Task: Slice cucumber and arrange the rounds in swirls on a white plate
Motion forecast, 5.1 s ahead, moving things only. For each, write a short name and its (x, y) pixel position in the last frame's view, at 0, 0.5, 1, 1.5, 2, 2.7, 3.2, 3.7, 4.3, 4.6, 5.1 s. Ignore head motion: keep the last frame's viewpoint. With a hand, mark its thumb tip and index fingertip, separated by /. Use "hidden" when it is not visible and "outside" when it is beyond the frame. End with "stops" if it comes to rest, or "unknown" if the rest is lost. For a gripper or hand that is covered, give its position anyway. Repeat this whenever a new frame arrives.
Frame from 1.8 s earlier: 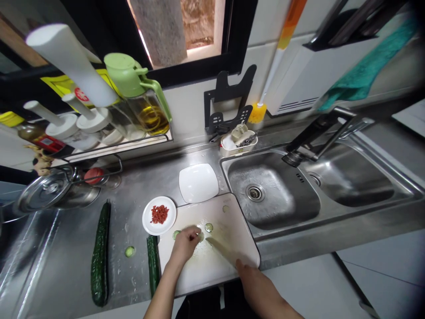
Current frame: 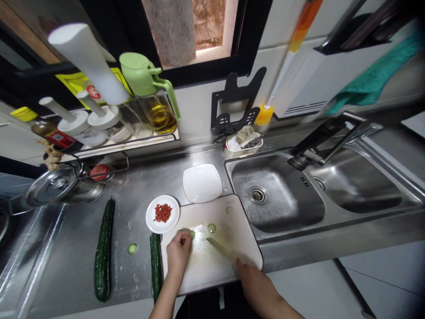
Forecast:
kitchen knife with black handle: (228, 253) (229, 255) (232, 256) (233, 256) (232, 255) (224, 249) (221, 249) (225, 253) (224, 254) (225, 257) (246, 229)
thin cucumber slice: (190, 234) (180, 234) (180, 234) (180, 234) (180, 234) (180, 234) (180, 234) (180, 234) hidden hidden hidden
thin cucumber slice: (212, 228) (212, 228) (212, 229) (213, 228) (207, 232) (203, 235) (203, 235) (200, 235) (179, 234) stops
left hand: (188, 236)/(190, 235) (174, 237)/(175, 237) (206, 229)/(207, 227) (209, 229)/(212, 228) (202, 230)/(204, 234) (198, 234)/(201, 237) (197, 234)/(200, 237) (197, 234)/(199, 238) (173, 237)/(175, 236) (177, 237)/(175, 233) (183, 239)/(175, 232)
right hand: (251, 275)/(238, 264) (253, 277)/(239, 264) (251, 276)/(238, 267) (249, 275)/(238, 270) (253, 274)/(240, 268) (243, 268)/(230, 258) (238, 269)/(227, 258) (245, 274)/(232, 259) (248, 273)/(234, 263) (246, 279)/(230, 258) (251, 250)/(243, 228)

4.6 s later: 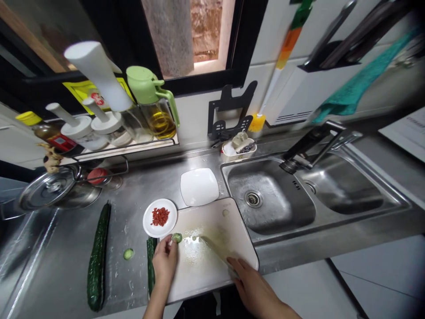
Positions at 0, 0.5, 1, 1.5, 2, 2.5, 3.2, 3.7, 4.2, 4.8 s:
kitchen knife with black handle: (222, 254) (241, 226) (237, 226) (234, 218) (236, 225) stops
white square plate: (200, 187) (200, 187) (200, 187) (200, 187) (200, 186) (201, 192) (207, 230) stops
thin cucumber slice: (177, 237) (177, 237) (177, 237) (177, 237) (177, 237) (177, 237) (177, 237) (177, 237) (177, 237) (198, 236)
left hand: (175, 240)/(172, 237) (180, 242)/(173, 235) (179, 242)/(172, 234) (190, 223)/(182, 215) (192, 202)/(187, 201) (191, 212)/(188, 210) (197, 253)/(196, 250) (183, 245)/(178, 243) (172, 241)/(173, 237) (196, 237)/(194, 238)
right hand: (242, 279)/(227, 259) (247, 251)/(239, 230) (243, 243)/(237, 228) (236, 235)/(232, 222) (219, 193)/(218, 190) (224, 202)/(220, 199) (230, 243)/(230, 234) (230, 241)/(229, 226) (230, 242)/(229, 226) (210, 236)/(206, 229)

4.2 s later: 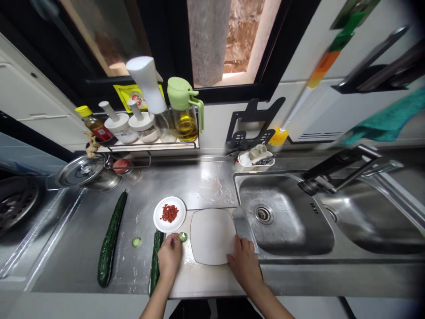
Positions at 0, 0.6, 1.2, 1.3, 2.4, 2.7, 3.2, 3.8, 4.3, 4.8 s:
thin cucumber slice: (183, 237) (204, 239) (211, 237) (211, 237) (212, 218) (213, 220) (211, 217) stops
left hand: (177, 239)/(179, 236) (202, 240)/(199, 241) (211, 232)/(209, 237) (212, 232)/(209, 235) (209, 213)/(210, 211) (210, 216)/(212, 214) (208, 227)/(213, 216) (209, 227)/(214, 215) (179, 239)/(177, 233) (177, 240)/(179, 236)
right hand: (234, 253)/(235, 236) (215, 242)/(212, 234) (216, 237)/(214, 241) (216, 237)/(214, 240) (217, 217)/(214, 218) (218, 221)/(214, 222) (218, 231)/(211, 223) (217, 231)/(211, 222) (220, 240)/(215, 234) (220, 245)/(214, 239)

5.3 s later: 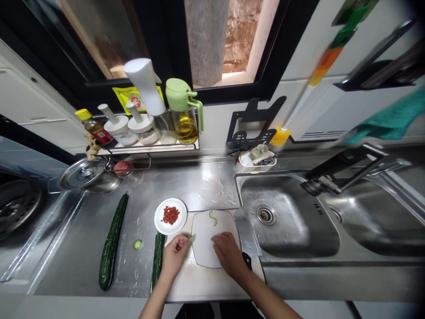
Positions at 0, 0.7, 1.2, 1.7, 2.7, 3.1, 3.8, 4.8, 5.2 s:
thin cucumber slice: (192, 238) (212, 237) (214, 227) (214, 221) stops
left hand: (190, 240)/(188, 242) (210, 231)/(210, 234) (213, 229)/(211, 227) (207, 222)/(210, 222) (209, 220)/(210, 217) (208, 220)/(211, 222) (181, 239)/(180, 234) (177, 241)/(179, 242) (177, 241)/(179, 241)
right hand: (216, 244)/(210, 240) (215, 235)/(212, 236) (219, 227)/(218, 231) (219, 217)/(216, 220) (218, 214)/(217, 214) (218, 213)/(218, 217) (228, 233)/(225, 234) (218, 245)/(215, 247) (219, 245)/(216, 248)

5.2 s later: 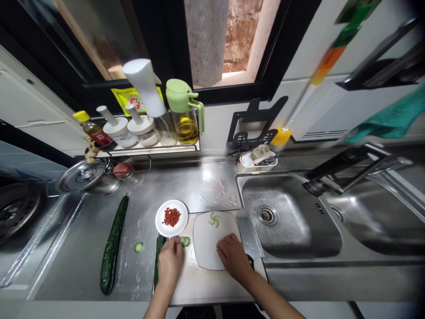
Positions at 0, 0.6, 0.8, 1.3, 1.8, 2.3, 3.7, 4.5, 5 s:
thin cucumber slice: (184, 241) (210, 246) (215, 246) (227, 242) (230, 239) (231, 238) stops
left hand: (178, 244)/(180, 243) (209, 245)/(206, 245) (211, 239)/(213, 245) (227, 245)/(225, 239) (225, 239)/(228, 240) (224, 238)/(228, 239) (186, 242)/(185, 237) (181, 242)/(183, 242) (180, 243)/(182, 242)
right hand: (221, 247)/(218, 250) (216, 246)/(214, 247) (220, 246)/(218, 246) (234, 239)/(231, 238) (239, 233)/(236, 235) (238, 230)/(237, 234) (237, 245)/(232, 237) (233, 248)/(227, 245) (232, 250)/(227, 249)

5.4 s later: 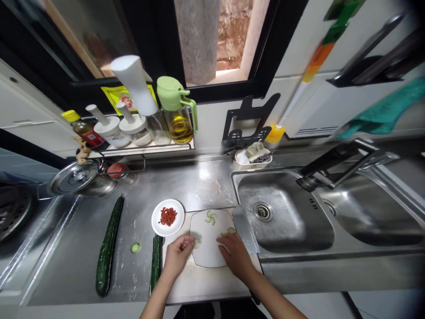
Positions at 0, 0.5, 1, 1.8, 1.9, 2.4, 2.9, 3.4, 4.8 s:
thin cucumber slice: (197, 242) (217, 244) (225, 246) (229, 234) stops
left hand: (193, 242)/(194, 240) (214, 238)/(213, 246) (224, 244)/(222, 240) (223, 230)/(225, 225) (224, 229)/(227, 225) (224, 228)/(230, 223) (224, 227)/(229, 224) (224, 226)/(227, 227) (223, 236)/(228, 233)
right hand: (222, 245)/(216, 242) (223, 246)/(220, 249) (229, 248)/(227, 250) (235, 241)/(231, 240) (236, 240)/(230, 239) (234, 239)/(230, 240) (233, 238)/(230, 239) (234, 240)/(230, 238) (234, 245)/(230, 238)

